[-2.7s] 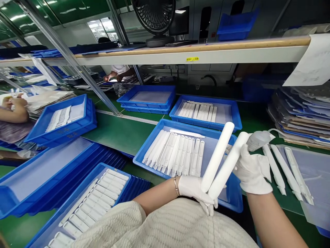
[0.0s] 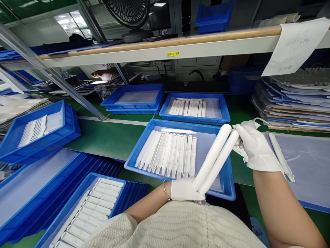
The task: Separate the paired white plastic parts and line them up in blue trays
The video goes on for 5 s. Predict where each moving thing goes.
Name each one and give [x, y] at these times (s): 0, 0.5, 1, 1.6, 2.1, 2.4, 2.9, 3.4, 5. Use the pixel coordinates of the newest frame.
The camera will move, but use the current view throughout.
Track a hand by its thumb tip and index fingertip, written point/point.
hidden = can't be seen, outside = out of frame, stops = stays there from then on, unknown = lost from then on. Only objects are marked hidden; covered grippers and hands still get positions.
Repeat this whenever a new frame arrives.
pair of long white plastic parts: [216, 160] [214, 155] [209, 155] [214, 154] [216, 149] [213, 147] [211, 150] [212, 154] [210, 158]
left hand: [208, 205]/[203, 198] [209, 202]/[211, 194] [209, 197]/[220, 180] [214, 204]/[215, 188] [210, 182]/[209, 169] [205, 172]/[202, 165] [207, 174]/[210, 169] [209, 180]/[213, 175] [210, 189]/[206, 179]
right hand: [236, 125]/[233, 134] [234, 136]/[214, 146] [223, 138]/[206, 146] [209, 152]/[208, 150] [212, 145]/[213, 147] [214, 143]/[212, 142] [211, 144]/[209, 144] [209, 149]/[206, 148] unknown

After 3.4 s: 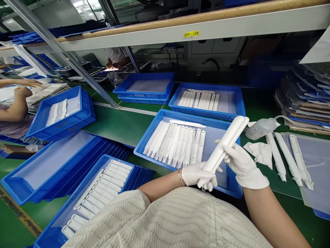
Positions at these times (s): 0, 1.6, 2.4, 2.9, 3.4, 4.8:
pair of long white plastic parts: [223, 149] [221, 153] [221, 148] [224, 149] [220, 148] [232, 152]
left hand: [218, 175]/[221, 170] [217, 184]/[214, 173] [211, 173]/[206, 165] [207, 167]/[203, 162] [208, 168]/[204, 162] [208, 168]/[202, 174]

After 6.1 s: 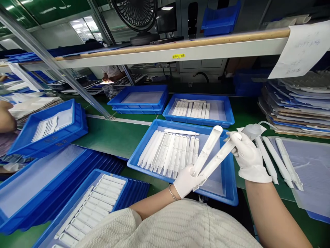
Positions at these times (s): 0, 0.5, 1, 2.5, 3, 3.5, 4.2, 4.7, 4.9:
pair of long white plastic parts: [212, 156] [203, 157] hidden [212, 168] stops
pair of long white plastic parts: [193, 154] [193, 154] [193, 154] [198, 153] [205, 152] [202, 151] [201, 149] [209, 161] [207, 157]
left hand: [207, 177]/[204, 173] [207, 175]/[205, 173] [199, 176]/[198, 168] [197, 171]/[197, 166] [206, 174]/[219, 171] [209, 183]/[215, 178] [210, 189]/[211, 189] [199, 213]/[211, 203] [195, 207]/[208, 200]
right hand: [232, 135]/[226, 135] [216, 136]/[217, 137] unknown

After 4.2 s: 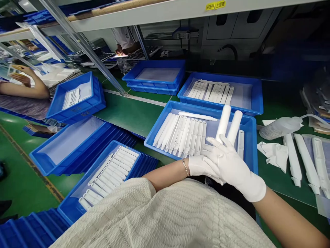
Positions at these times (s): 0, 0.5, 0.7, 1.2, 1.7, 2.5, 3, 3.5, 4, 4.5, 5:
pair of long white plastic parts: [226, 136] [233, 151] [230, 146] [237, 148] [242, 146] [234, 145] [237, 143] [235, 143] [235, 142] [231, 144] [231, 149]
left hand: [225, 179]/[225, 178] [211, 198]/[224, 191] [207, 193]/[220, 188] [216, 188]/[222, 187] [224, 184]/[227, 160] [220, 172]/[228, 156] [230, 180]/[230, 163] [227, 174]/[225, 163] [223, 173]/[223, 151] [229, 173]/[224, 168] [219, 181]/[217, 173]
right hand: [209, 156]/[203, 151] [255, 108]/[251, 112] unknown

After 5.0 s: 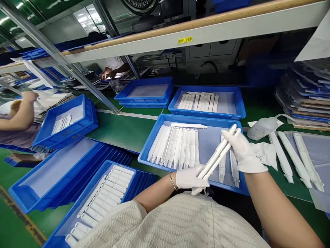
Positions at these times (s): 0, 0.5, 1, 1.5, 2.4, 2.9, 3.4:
left hand: [212, 188]/[210, 180] [209, 179]/[206, 171] [209, 172]/[205, 167] [205, 169]/[201, 166] [207, 169]/[204, 166] [213, 167]/[206, 149] [214, 165]/[209, 148]

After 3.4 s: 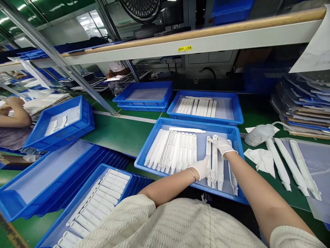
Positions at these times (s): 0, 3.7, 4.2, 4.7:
pair of long white plastic parts: [212, 161] [201, 159] stops
pair of long white plastic parts: [192, 151] [208, 146] [218, 166] [216, 159]
right hand: [211, 138]/[214, 139] [194, 171]/[188, 168] [226, 123]/[224, 125] [240, 137]/[220, 143]

